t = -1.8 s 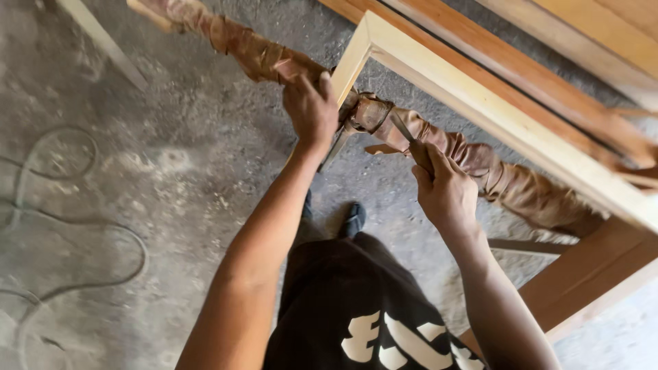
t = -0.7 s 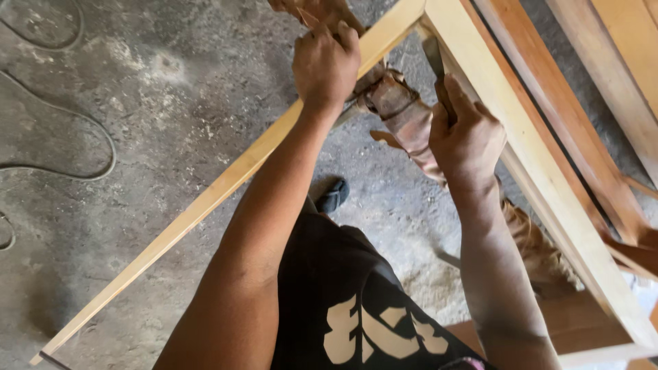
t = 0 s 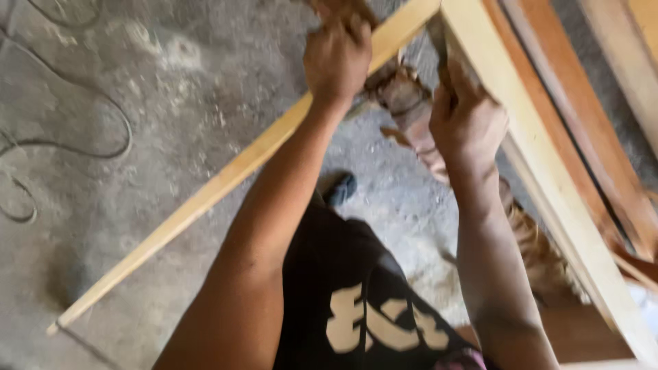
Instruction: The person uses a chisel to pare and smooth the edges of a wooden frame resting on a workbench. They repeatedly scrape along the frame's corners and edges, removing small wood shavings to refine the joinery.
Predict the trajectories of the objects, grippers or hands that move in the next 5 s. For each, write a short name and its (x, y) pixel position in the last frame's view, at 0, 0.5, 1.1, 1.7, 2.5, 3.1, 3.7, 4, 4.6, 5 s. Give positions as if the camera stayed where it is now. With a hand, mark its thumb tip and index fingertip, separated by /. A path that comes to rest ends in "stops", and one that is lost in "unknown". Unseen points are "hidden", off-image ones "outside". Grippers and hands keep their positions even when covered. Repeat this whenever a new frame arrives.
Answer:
wood-handled chisel: (444, 64) (445, 63) (438, 50) (440, 61) (451, 68) (439, 51) (407, 88) (409, 58) (400, 53) (398, 59)
small reddish-brown sandpaper piece: (322, 19) (320, 6) (318, 3) (320, 5) (323, 7) (327, 13) (330, 18) (348, 12) (349, 9) (347, 20)
left hand: (359, 32)/(347, 48) (353, 28)/(346, 47) (349, 27)/(345, 49) (350, 24)/(343, 39) (352, 23)/(336, 33) (352, 18)/(345, 38) (357, 16)/(344, 56) (379, 4)/(365, 45) (376, 10)/(359, 49) (378, 7)/(361, 44)
right hand: (447, 94)/(455, 68) (449, 99)/(455, 78) (443, 92)/(449, 67) (447, 95)/(450, 78) (454, 101)/(458, 81) (435, 85)/(440, 59) (392, 111)/(399, 112) (395, 82)/(417, 66) (386, 79)/(400, 64) (394, 73)/(408, 58)

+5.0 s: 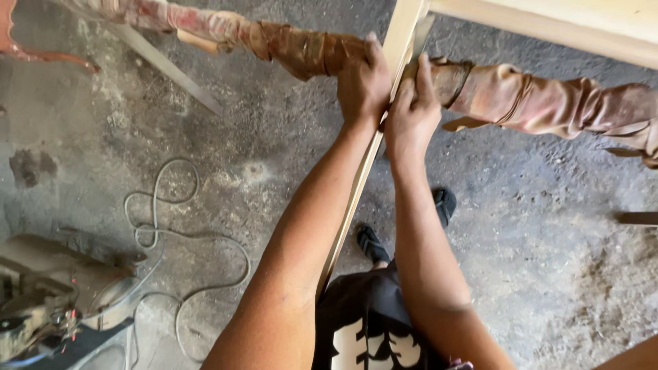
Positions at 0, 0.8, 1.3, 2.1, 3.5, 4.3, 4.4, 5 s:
wood-handled chisel: (414, 59) (414, 59) (419, 52) (421, 45) (412, 41) (469, 80) (468, 73) (469, 71)
small reddish-brown sandpaper piece: (352, 49) (353, 47) (355, 39) (355, 40) (346, 48) (339, 63) stops
left hand: (373, 23)/(378, 59) (373, 24)/(385, 64) (374, 24)/(387, 64) (374, 30)/(387, 62) (362, 37)/(377, 69) (374, 55)/(368, 72) (375, 56)/(366, 70) (373, 55)/(363, 66)
right hand: (413, 75)/(427, 51) (410, 80)/(424, 54) (416, 71)/(436, 42) (417, 70)/(430, 44) (406, 53)/(431, 22) (473, 112)/(486, 68) (476, 102)/(479, 64) (477, 86)/(473, 62)

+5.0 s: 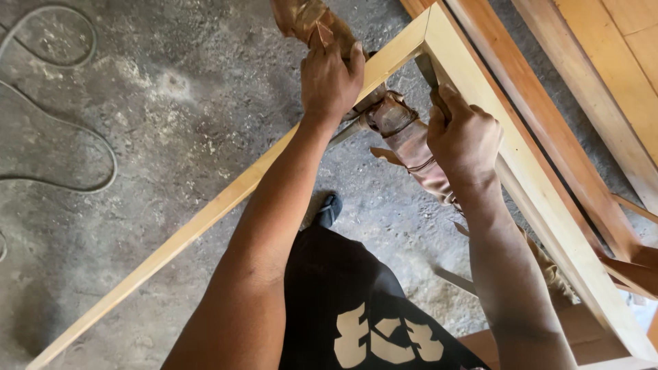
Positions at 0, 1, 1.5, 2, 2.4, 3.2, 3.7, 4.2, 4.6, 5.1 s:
wood-handled chisel: (435, 89) (414, 68) (423, 92) (410, 74) (406, 72) (374, 67) (381, 68) (379, 61) (386, 50) (379, 62)
small reddish-brown sandpaper piece: (323, 35) (301, 30) (300, 34) (296, 30) (294, 21) (312, 7) (316, 13) (319, 6) (318, 1) (317, 10)
left hand: (358, 43)/(341, 50) (338, 36)/(313, 28) (335, 35)/(300, 16) (329, 37)/(316, 46) (325, 33)/(317, 50) (335, 14)/(326, 42) (340, 6)/(330, 36) stops
right hand: (437, 104)/(440, 83) (420, 79)/(424, 81) (433, 102)/(435, 91) (406, 94)/(431, 68) (403, 92)/(425, 70) (365, 98)/(379, 75) (389, 76)/(389, 55) stops

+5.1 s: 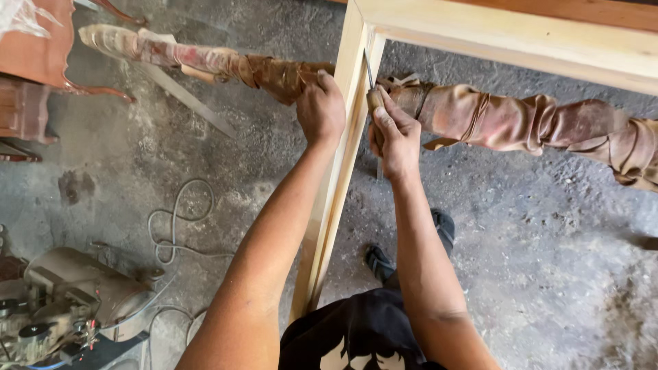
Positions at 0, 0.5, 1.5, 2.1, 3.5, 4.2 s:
wood-handled chisel: (372, 90) (374, 82) (377, 66) (366, 85) (375, 85) (372, 101)
right hand: (382, 101)/(380, 82) (382, 98)/(384, 72) (383, 88)/(381, 71) (363, 108)/(368, 89) (377, 109)/(382, 90) (378, 108)/(385, 86)

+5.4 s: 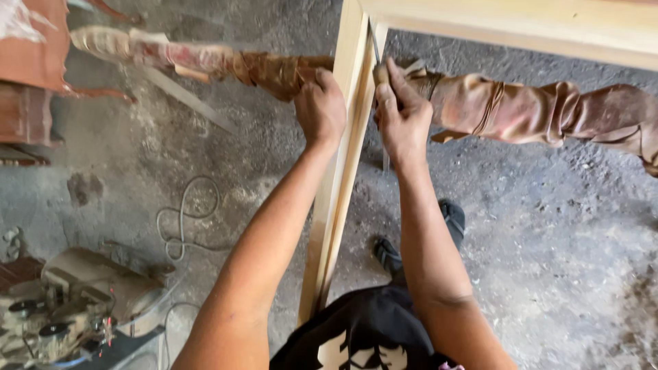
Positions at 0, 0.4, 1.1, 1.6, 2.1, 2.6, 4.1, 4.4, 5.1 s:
wood-handled chisel: (379, 66) (373, 94) (381, 74) (381, 90) (373, 107) (368, 97) (370, 91) (376, 89) (364, 86)
small reddish-brown sandpaper piece: (306, 75) (306, 71) (310, 80) (312, 83) (307, 93) (301, 76) (303, 85) (306, 90) (294, 84)
left hand: (321, 75)/(334, 95) (324, 75)/(329, 84) (324, 76)/(335, 94) (324, 71)/(337, 92) (319, 72)/(322, 83) (318, 72)/(331, 92) (311, 81)/(325, 102) (315, 83)/(326, 99) (307, 78)/(320, 99)
right hand: (381, 99)/(389, 75) (379, 109)/(389, 86) (380, 104)/(389, 78) (381, 104)/(391, 80) (374, 99)/(384, 79) (373, 107)/(383, 82) (373, 102)/(383, 78) (377, 100)/(385, 78) (366, 104)/(372, 87)

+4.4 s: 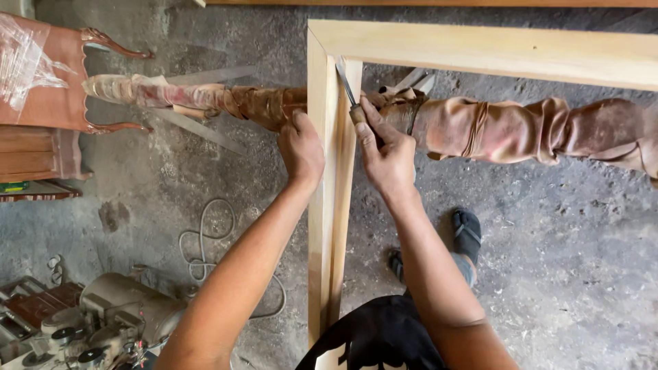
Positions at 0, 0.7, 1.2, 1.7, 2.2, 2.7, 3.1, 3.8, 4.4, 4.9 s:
wood-handled chisel: (355, 107) (345, 103) (333, 82) (356, 98) (354, 94) (337, 92) (349, 98) (349, 103) (347, 127) (344, 124)
small reddish-brown sandpaper piece: (291, 113) (280, 108) (276, 99) (280, 102) (285, 101) (283, 103) (285, 106) stops
right hand: (357, 118)/(363, 95) (349, 121)/(353, 103) (337, 109)/(349, 87) (356, 119)/(367, 94) (359, 113)/(366, 85) (344, 116)/(356, 91) (353, 119)/(359, 96) (355, 127)/(367, 102) (350, 150)/(359, 127) (346, 134)/(358, 110)

